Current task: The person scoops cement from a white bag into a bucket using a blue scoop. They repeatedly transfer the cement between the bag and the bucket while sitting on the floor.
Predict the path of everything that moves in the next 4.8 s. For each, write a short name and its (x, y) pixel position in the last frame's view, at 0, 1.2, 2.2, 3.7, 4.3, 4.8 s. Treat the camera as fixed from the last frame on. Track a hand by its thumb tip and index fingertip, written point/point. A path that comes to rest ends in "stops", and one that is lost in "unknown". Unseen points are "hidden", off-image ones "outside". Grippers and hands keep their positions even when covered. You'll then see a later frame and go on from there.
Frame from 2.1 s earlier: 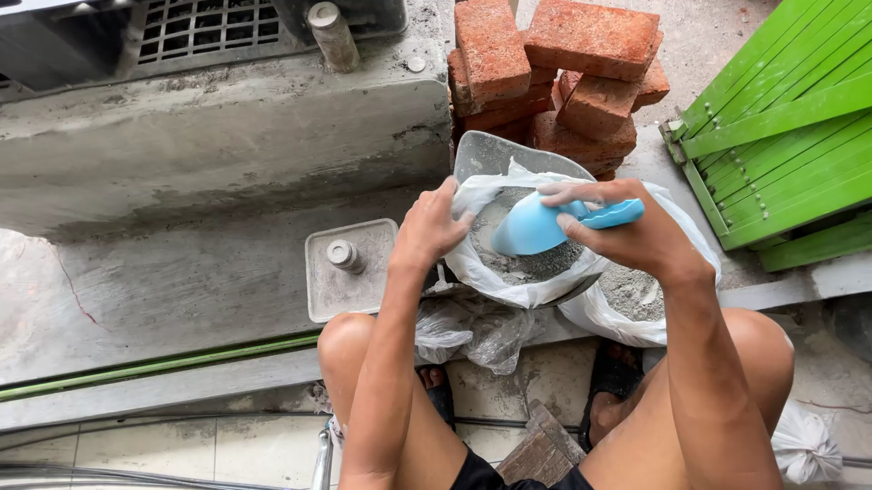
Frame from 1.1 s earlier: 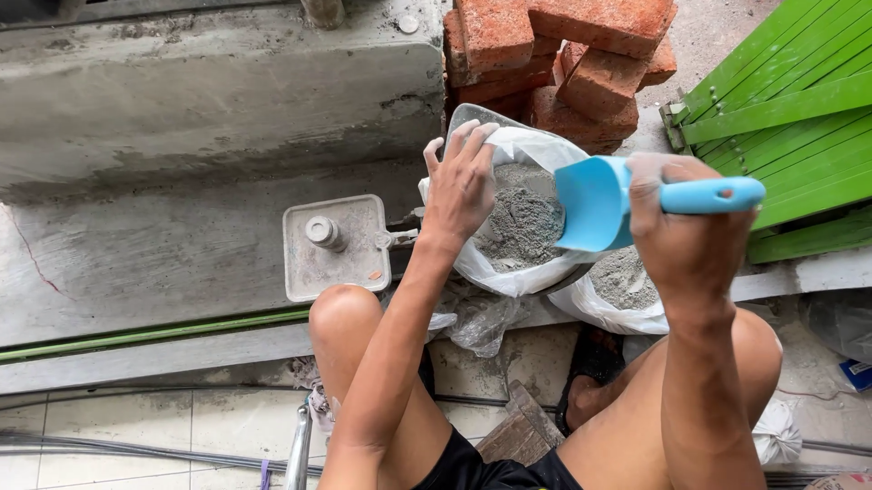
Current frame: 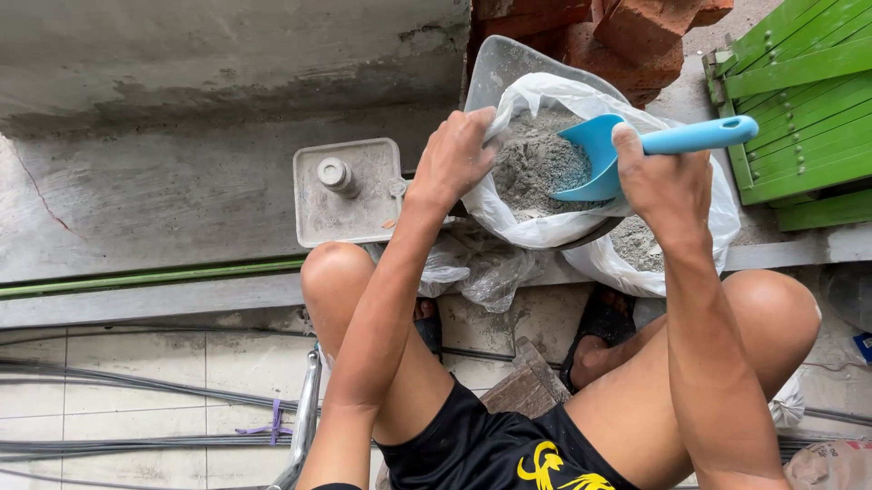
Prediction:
blue plastic scoop: (620, 152) (600, 148) (595, 145) (635, 139) (652, 143) (649, 137)
left hand: (499, 142)/(491, 136) (513, 126)/(498, 117) (504, 118)/(509, 101) (482, 83)/(482, 101) (488, 102)/(491, 59) (549, 53)/(525, 54)
right hand: (629, 130)/(640, 169) (598, 135)/(606, 173) (606, 134)/(606, 161) (667, 116)/(636, 149) (681, 117)/(674, 159) (679, 114)/(671, 119)

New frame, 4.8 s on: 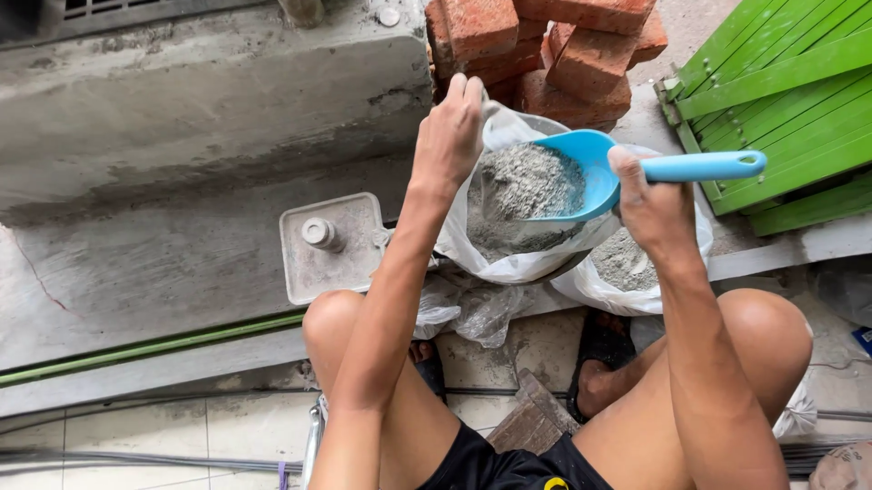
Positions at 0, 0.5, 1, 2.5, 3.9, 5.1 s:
blue plastic scoop: (599, 173) (598, 171) (601, 176) (751, 208) (669, 259) (672, 264)
white plastic cement bag: (634, 256) (634, 256) (634, 256) (634, 256) (634, 234) (641, 235)
left hand: (499, 107)/(478, 110) (482, 135)/(462, 111) (468, 144)/(463, 150) (648, 281)/(646, 267) (597, 252)/(573, 243) (610, 229)/(597, 217)
right hand: (619, 152)/(618, 153) (610, 153)/(621, 183) (605, 153)/(621, 189) (806, 222)/(812, 171) (677, 250)/(680, 240) (685, 259)/(688, 246)

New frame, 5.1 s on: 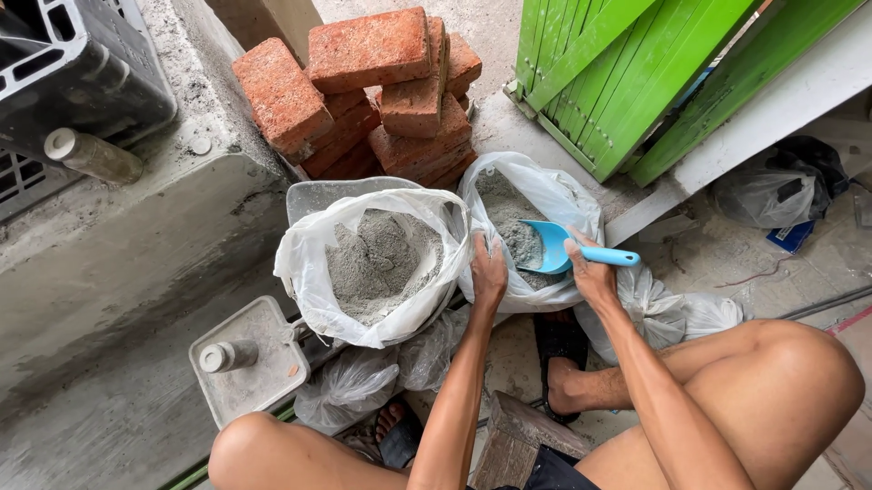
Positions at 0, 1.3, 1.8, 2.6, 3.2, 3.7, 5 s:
blue plastic scoop: (561, 249) (591, 239) (627, 185) (456, 198) (418, 232) (401, 228) (398, 237)
white plastic cement bag: (375, 263) (375, 263) (370, 268) (402, 251) (403, 259) (399, 258) (396, 255)
white plastic cement bag: (529, 231) (523, 260) stops
left hand: (494, 239)/(484, 231) (530, 285)/(522, 258) (441, 238)/(445, 231) (304, 262)/(293, 240) (303, 249)/(300, 231) (288, 248)/(294, 230) (311, 255)/(301, 230)
right hand: (568, 242)/(570, 228) (609, 235)/(610, 231) (681, 178)/(668, 176) (467, 177)/(471, 176) (410, 213)/(412, 200) (395, 205)/(401, 186) (392, 226)/(397, 188)

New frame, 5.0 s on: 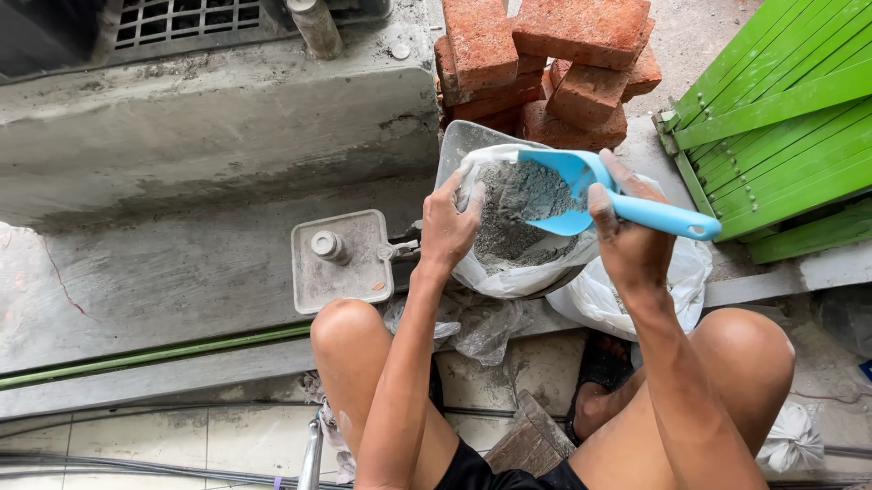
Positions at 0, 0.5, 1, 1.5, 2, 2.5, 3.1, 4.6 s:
blue plastic scoop: (586, 197) (577, 198) (554, 217) (578, 209) (574, 209) (577, 209) (549, 218) (544, 211)
left hand: (478, 184)/(473, 159) (474, 182)/(468, 149) (459, 183)/(446, 157) (457, 195)/(450, 195) (465, 200)/(448, 181) (473, 208)/(451, 188) (486, 198)/(476, 196) (469, 199)/(455, 179)
right hand: (595, 183)/(604, 153) (580, 197)/(594, 159) (552, 229)/(557, 184) (576, 237)/(577, 187) (573, 198)/(592, 173) (576, 191)/(595, 180) (528, 201)/(554, 192) (552, 186)/(557, 224)

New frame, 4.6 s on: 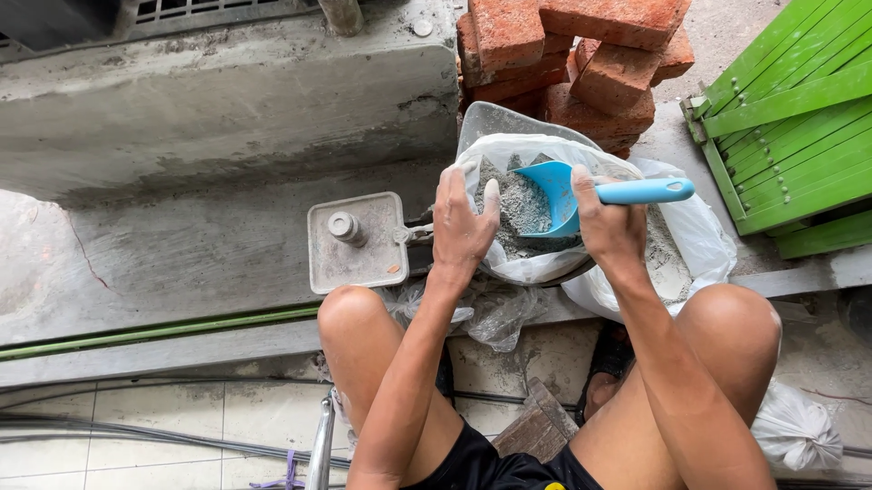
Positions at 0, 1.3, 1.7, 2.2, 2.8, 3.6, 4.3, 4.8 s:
blue plastic scoop: (565, 197) (571, 195) (578, 194) (580, 194) (582, 193) (602, 186) (628, 179) (638, 177)
left hand: (488, 183)/(474, 162) (465, 175)/(480, 150) (473, 175)/(489, 147) (491, 184)/(496, 152) (471, 172)/(483, 146) (454, 173)/(445, 149) (473, 195)/(463, 165) (469, 196)/(452, 144)
right hand: (575, 171)/(578, 211) (586, 168)/(593, 180) (594, 167)/(599, 178) (599, 169)/(602, 184) (603, 168)/(602, 186) (619, 158)/(629, 172) (663, 157)/(656, 176) (679, 154)/(666, 177)

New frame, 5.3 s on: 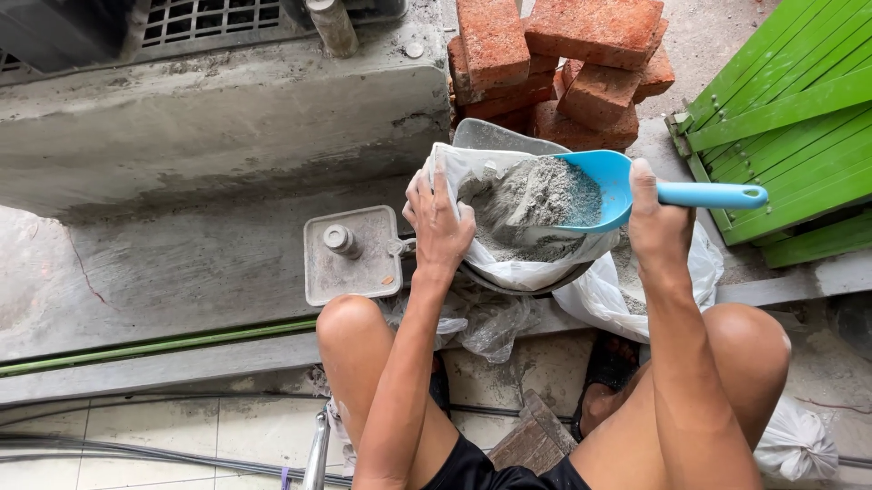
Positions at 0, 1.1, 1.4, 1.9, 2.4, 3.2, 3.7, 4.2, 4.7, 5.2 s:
blue plastic scoop: (610, 192) (590, 201) (585, 202) (589, 204) (584, 204) (579, 206) (607, 210) (595, 220) (565, 217) (563, 215)
left hand: (461, 212)/(442, 161) (458, 209)/(437, 158) (461, 206)/(441, 160) (460, 209)/(439, 163) (456, 207)/(437, 159) (460, 206)/(444, 159) (468, 209)/(452, 158) (478, 208)/(468, 162) (474, 211)/(481, 187) (480, 204)/(488, 174)
right hand: (640, 170)/(635, 188) (608, 177)/(606, 202) (601, 177)/(598, 207) (605, 179)/(608, 218) (604, 180)/(607, 203) (588, 184)/(600, 192) (610, 190)/(638, 176) (585, 205)/(615, 183) (572, 192)/(571, 213) (574, 192)/(568, 212)

